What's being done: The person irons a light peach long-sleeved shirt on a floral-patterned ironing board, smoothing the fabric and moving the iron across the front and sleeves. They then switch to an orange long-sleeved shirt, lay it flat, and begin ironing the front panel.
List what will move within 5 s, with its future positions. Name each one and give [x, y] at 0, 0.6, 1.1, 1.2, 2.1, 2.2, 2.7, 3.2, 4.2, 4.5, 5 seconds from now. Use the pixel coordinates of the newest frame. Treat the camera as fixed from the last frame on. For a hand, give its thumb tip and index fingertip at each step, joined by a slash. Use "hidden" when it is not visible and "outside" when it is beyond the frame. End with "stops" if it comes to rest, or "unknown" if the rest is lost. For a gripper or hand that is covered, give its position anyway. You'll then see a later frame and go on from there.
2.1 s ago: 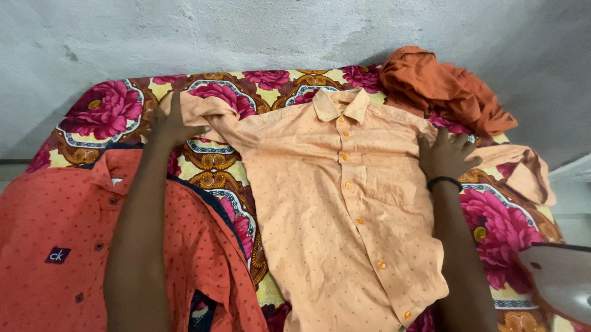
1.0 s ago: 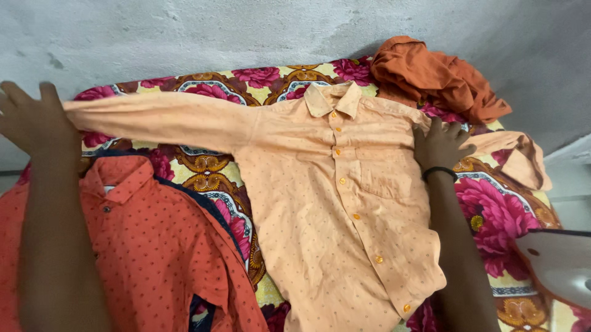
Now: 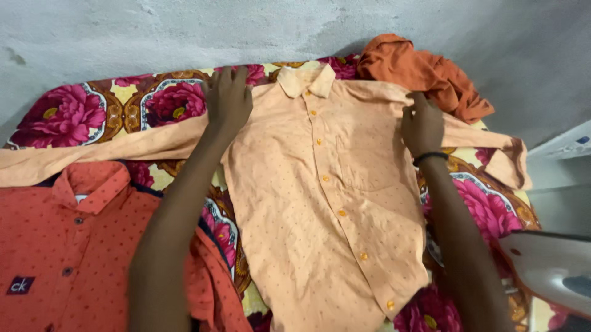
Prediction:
light peach long-sleeved shirt: [321, 184] [330, 199] [330, 218] [331, 223] [335, 241] [335, 241] [326, 201] [316, 203] [317, 199] [319, 204] [319, 204]
left hand: [252, 87]/[245, 74] [275, 243]/[266, 218] outside/[233, 282] outside/[231, 299] outside/[173, 305] [112, 267]/[108, 236] [73, 142]/[67, 140] [117, 128]/[109, 116] [245, 111]/[249, 91] [298, 117]/[282, 89] [300, 115]/[286, 85]
right hand: [406, 107]/[409, 97] [426, 206]/[415, 199] [447, 319]/[432, 242] [439, 326]/[427, 250] outside/[470, 323] [464, 269]/[475, 272] [405, 120]/[411, 105] [416, 119]/[415, 119] [339, 94]/[340, 85] [308, 97]/[313, 78] [327, 197]/[338, 158]

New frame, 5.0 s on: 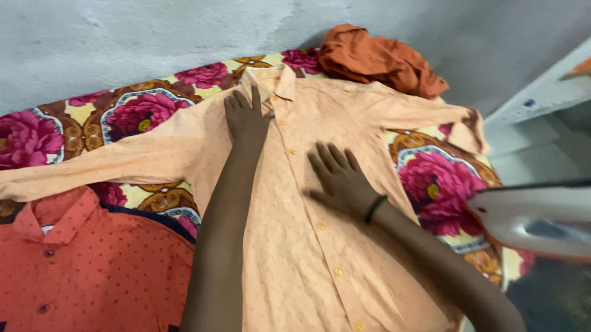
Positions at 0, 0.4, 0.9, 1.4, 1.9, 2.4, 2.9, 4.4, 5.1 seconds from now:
white and orange electric iron: [540, 221] [540, 221] [540, 221] [540, 221] [567, 193] [447, 278] [406, 196] [387, 183] [482, 303]
left hand: [273, 112]/[254, 83] [312, 135]/[315, 115] [370, 157]/[369, 134] [371, 158]/[368, 136] [408, 184]/[403, 149] [378, 163]/[380, 141] [364, 168]/[363, 142] [333, 165]/[329, 144] [394, 304]/[396, 212]
right hand: [305, 190]/[312, 151] [392, 316]/[405, 265] [464, 314]/[469, 308] [522, 301]/[522, 318] outside [454, 266]/[448, 258] [412, 176]/[417, 151] [383, 157]/[391, 139] [503, 296]/[505, 252]

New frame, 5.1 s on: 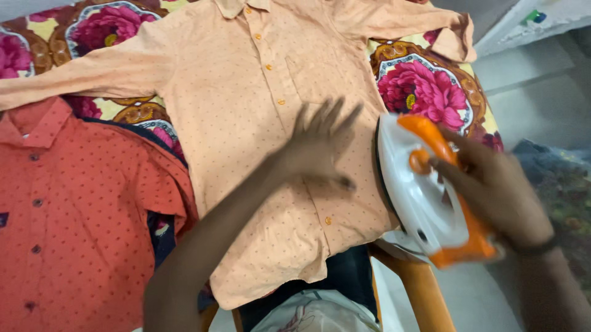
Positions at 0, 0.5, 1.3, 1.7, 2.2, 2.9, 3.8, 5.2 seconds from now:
white and orange electric iron: [429, 189] [361, 111] [413, 202] [345, 90] [350, 82] [376, 174] [335, 123] [394, 219]
left hand: [348, 190]/[353, 107] [343, 247]/[322, 172] [312, 78]/[298, 53] [299, 74]/[281, 47] [295, 74]/[279, 53] [293, 65]/[279, 49] [272, 68]/[263, 44] [295, 74]/[270, 42]
right hand: [435, 165]/[444, 129] [351, 93]/[356, 48] [413, 198]/[406, 143] [341, 76]/[349, 36] [346, 69]/[346, 23] [380, 168]/[382, 116] [331, 115]/[326, 72] [406, 229]/[408, 185]

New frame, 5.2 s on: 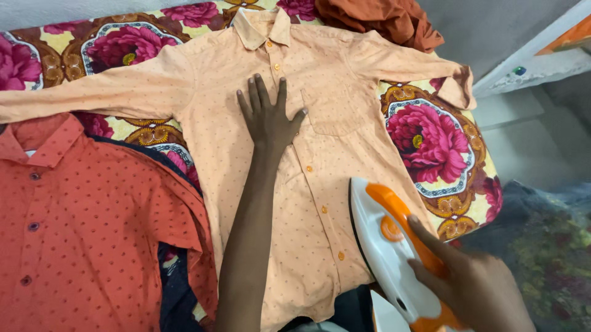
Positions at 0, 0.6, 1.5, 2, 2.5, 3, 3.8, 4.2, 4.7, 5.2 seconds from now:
white and orange electric iron: [399, 256] [468, 251] [356, 129] [335, 97] [385, 175] [405, 224] [337, 109] [391, 227] [368, 174] [331, 62]
left hand: [304, 110]/[282, 79] [385, 193]/[386, 148] [314, 117]/[293, 92] [317, 135]/[287, 100] [304, 124]/[288, 101] [301, 127]/[289, 101] [296, 125]/[276, 98] stops
right hand: [417, 270]/[417, 224] [505, 281]/[530, 234] [358, 120]/[364, 81] [334, 86]/[338, 56] [391, 172]/[393, 132] [407, 221]/[420, 188] [335, 96]/[337, 66] [392, 231]/[399, 191] [376, 172]/[389, 138] [325, 45]/[334, 16]

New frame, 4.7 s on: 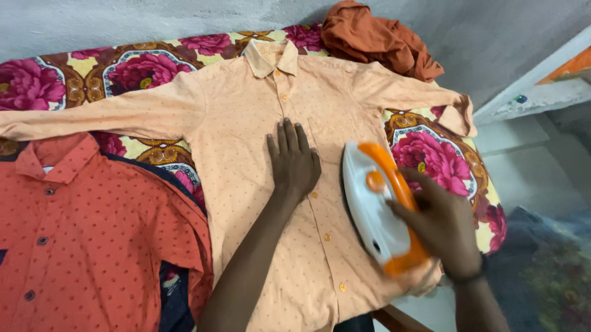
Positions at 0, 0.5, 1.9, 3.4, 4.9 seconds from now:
light peach long-sleeved shirt: [303, 183] [303, 183] [303, 183] [303, 183] [287, 148]
white and orange electric iron: [381, 207] [347, 93] [319, 110] [469, 195] [459, 175]
left hand: [313, 151]/[296, 125] [310, 152]/[293, 126] [291, 150]/[275, 125] [305, 68]/[291, 52] [388, 60]/[378, 61]
right hand: [390, 206]/[404, 172] [343, 78]/[353, 53] [317, 93]/[327, 68] [514, 202]/[491, 199] [463, 102]/[460, 86]

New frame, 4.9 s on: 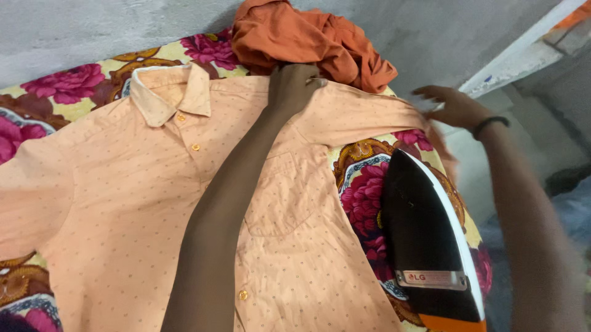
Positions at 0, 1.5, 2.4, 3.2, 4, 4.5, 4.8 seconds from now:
light peach long-sleeved shirt: [208, 231] [222, 249] [250, 273] [257, 265] [238, 267] stops
left hand: [327, 82]/[314, 83] [304, 101]/[296, 80] outside outside outside [79, 189]/[47, 153] [122, 177]/[93, 137]
right hand: [423, 117]/[417, 96] outside/[414, 318] outside outside outside outside/[334, 329] outside

